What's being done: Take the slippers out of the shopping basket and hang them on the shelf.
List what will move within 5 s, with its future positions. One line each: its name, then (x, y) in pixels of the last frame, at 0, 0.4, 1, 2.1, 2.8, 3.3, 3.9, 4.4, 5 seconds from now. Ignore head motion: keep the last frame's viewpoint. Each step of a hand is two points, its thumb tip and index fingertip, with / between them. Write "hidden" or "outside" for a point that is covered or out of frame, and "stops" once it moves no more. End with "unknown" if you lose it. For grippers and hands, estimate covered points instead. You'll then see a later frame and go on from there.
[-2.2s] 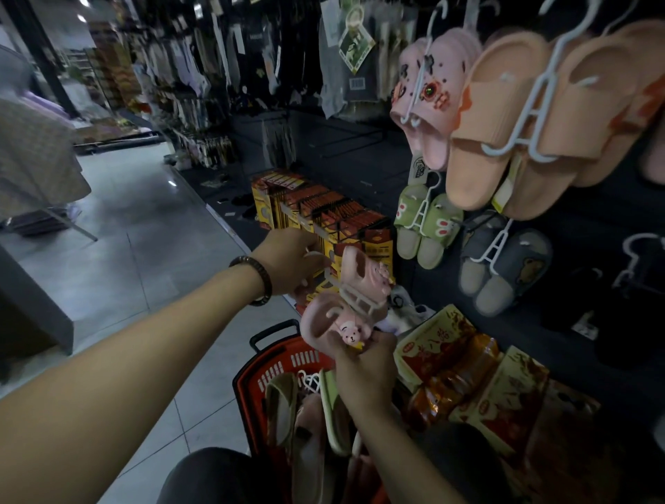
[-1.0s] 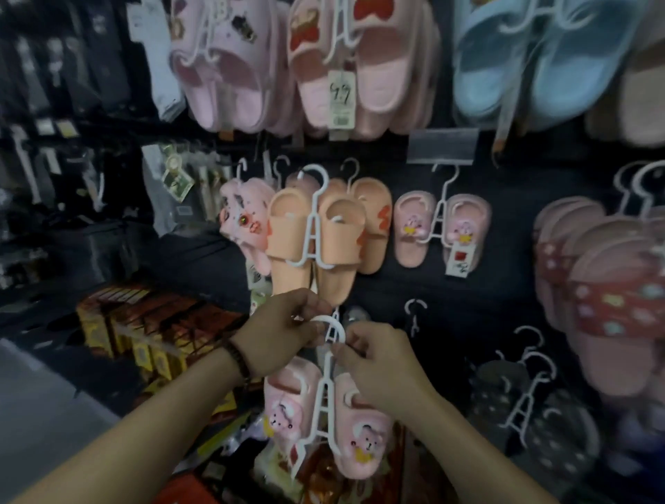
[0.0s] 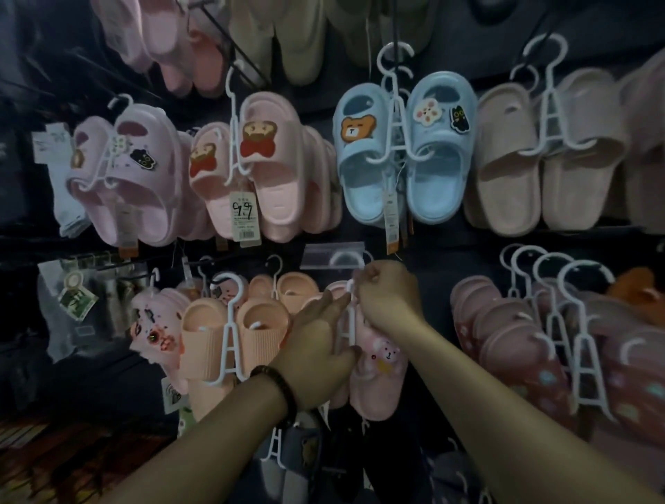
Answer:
pink cartoon slippers on hanger: (362, 355) (351, 321) (345, 350) hidden hidden hidden hidden hidden hidden
left hand: (357, 344)/(347, 287) (349, 359)/(357, 320) outside/(189, 493) outside outside outside outside outside outside
right hand: (360, 273)/(358, 294) (360, 286)/(371, 278) (190, 469)/(191, 475) outside outside outside outside outside outside

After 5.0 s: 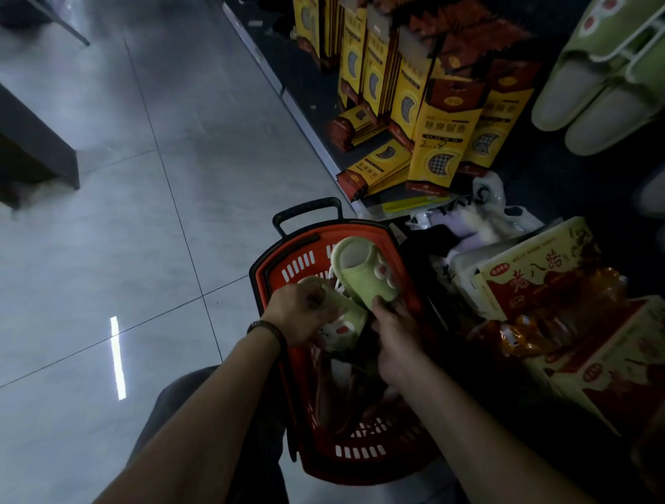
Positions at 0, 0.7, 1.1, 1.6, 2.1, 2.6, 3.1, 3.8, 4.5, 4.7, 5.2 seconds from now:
green bunny slippers: (351, 296) (346, 287) (322, 259) (252, 233) (265, 235) (268, 236) (293, 241) (328, 234) (341, 229) (342, 226) (347, 225)
white plastic hanger: hidden hidden hidden (340, 282) (347, 288) (350, 290) (390, 236) (364, 217) (367, 227) (361, 225) (367, 228)
left hand: (336, 308)/(321, 308) (327, 293)/(309, 269) (295, 255)/(299, 263) (236, 227)/(242, 240) (250, 229)/(255, 242) (253, 229)/(257, 242) (278, 228)/(283, 241) (327, 253)/(321, 252) (317, 233)/(329, 239) (308, 222)/(324, 241) (317, 230)/(335, 233)
right hand: (369, 296)/(371, 291) (353, 303)/(348, 300) (358, 284)/(352, 276) (349, 283)/(355, 269) (366, 300)/(368, 294) (376, 309)/(374, 290) (396, 233)/(402, 238) (363, 238)/(365, 228) (406, 220)/(400, 228) (397, 228)/(392, 241) (402, 229)/(399, 242)

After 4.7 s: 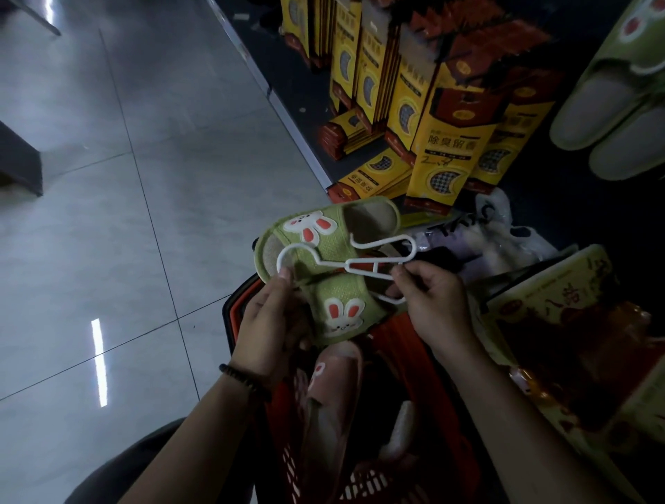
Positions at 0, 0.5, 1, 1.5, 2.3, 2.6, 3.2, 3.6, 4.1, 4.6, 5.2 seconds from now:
green bunny slippers: (330, 270) (338, 271) (327, 282) (313, 271) (393, 252) (447, 234) (516, 174) (566, 123) (553, 146) stops
white plastic hanger: (353, 265) (362, 269) (325, 288) (345, 278) (437, 249) (524, 206) outside outside outside outside hidden
left hand: (288, 266)/(308, 286) (299, 276)/(321, 280) (281, 262)/(319, 282) (375, 221)/(338, 263) (506, 146)/(500, 179) (626, 88)/(618, 127) outside outside (515, 182)/(540, 168) (323, 327)/(324, 311) (323, 414)/(337, 350)
right hand: (396, 268)/(392, 285) (403, 268)/(400, 286) (362, 293)/(357, 299) (398, 275)/(389, 298) (544, 179)/(531, 163) (614, 114)/(619, 150) outside outside outside (415, 309)/(411, 317) (396, 472)/(389, 426)

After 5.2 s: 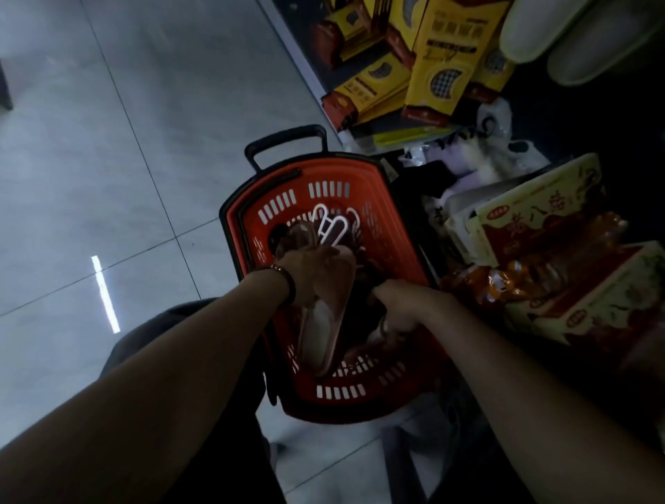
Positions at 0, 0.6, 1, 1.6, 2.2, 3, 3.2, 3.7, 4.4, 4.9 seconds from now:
pink bunny slippers: (338, 307) (341, 321) (357, 304) (342, 285) (327, 286) (291, 270) (286, 266) (279, 222) (282, 166) (279, 151)
white plastic hanger: (330, 227) (330, 227) (330, 227) (330, 227) (330, 227) (320, 212) (341, 214) (379, 113) (327, 204) (305, 202)
left hand: (318, 303)/(331, 251) (322, 307)/(314, 257) (320, 270)/(324, 262) (329, 264)/(335, 263) (333, 277)/(344, 257) (315, 266)/(318, 260) (313, 253)/(319, 251) (287, 206)/(289, 211) (264, 193)/(271, 204) (269, 188)/(278, 195)
right hand: (380, 346)/(376, 315) (370, 320)/(373, 314) (372, 240)/(362, 247) (350, 235)/(353, 246) (336, 236)/(332, 247) (324, 208)/(319, 215) (324, 186)/(331, 191) (414, 101)/(409, 107) (375, 197)/(368, 186) (342, 205)/(336, 193)

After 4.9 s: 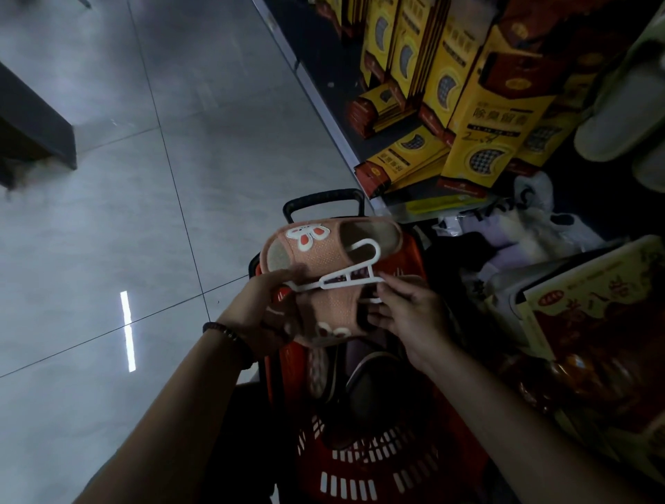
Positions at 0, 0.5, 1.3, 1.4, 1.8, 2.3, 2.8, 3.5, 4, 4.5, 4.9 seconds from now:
pink bunny slippers: (330, 279) (321, 270) (326, 271) (324, 263) (368, 244) (465, 221) (575, 177) (606, 125) (617, 131) stops
white plastic hanger: (338, 277) (317, 292) (353, 279) (349, 273) (392, 257) (501, 187) outside outside outside stops
left hand: (304, 274)/(313, 277) (306, 262)/(309, 277) (363, 219)/(349, 230) (372, 205)/(360, 221) (452, 173)/(422, 187) outside/(652, 64) outside outside (458, 226)/(461, 224) (371, 316)/(365, 315) (329, 319)/(327, 305)
right hand: (378, 287)/(373, 274) (367, 296)/(365, 295) unknown

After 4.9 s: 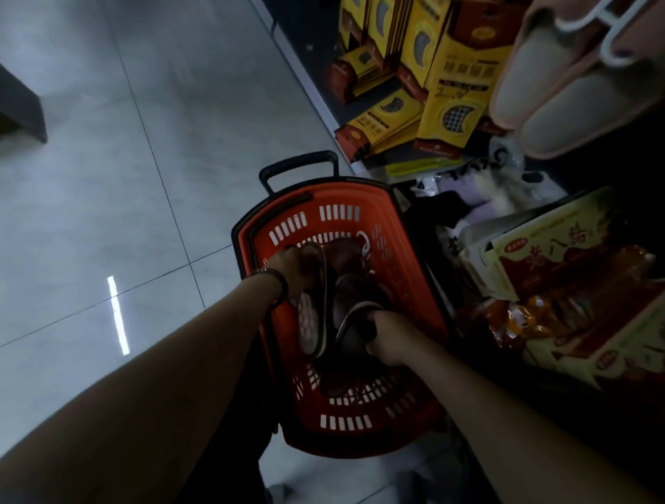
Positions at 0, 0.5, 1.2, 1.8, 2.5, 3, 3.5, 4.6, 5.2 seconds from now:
gray-brown slippers: (335, 317) (338, 314) (345, 320) (351, 319) (330, 299) (317, 274) (315, 274) (325, 279) (332, 260)
white plastic hanger: hidden hidden hidden hidden hidden hidden (387, 353) (386, 272) (332, 271)
left hand: (310, 272)/(309, 260) (305, 298)/(309, 251) (316, 311)/(320, 291) (341, 300)/(349, 264) (346, 272)/(349, 254) (315, 252)/(326, 232) (310, 244)/(314, 225) (308, 247)/(307, 246) (323, 247)/(320, 256)
right hand: (365, 345)/(365, 320) (369, 322)/(364, 320) (369, 291)/(360, 282) (371, 296)/(357, 294) (373, 281)/(366, 261) unknown

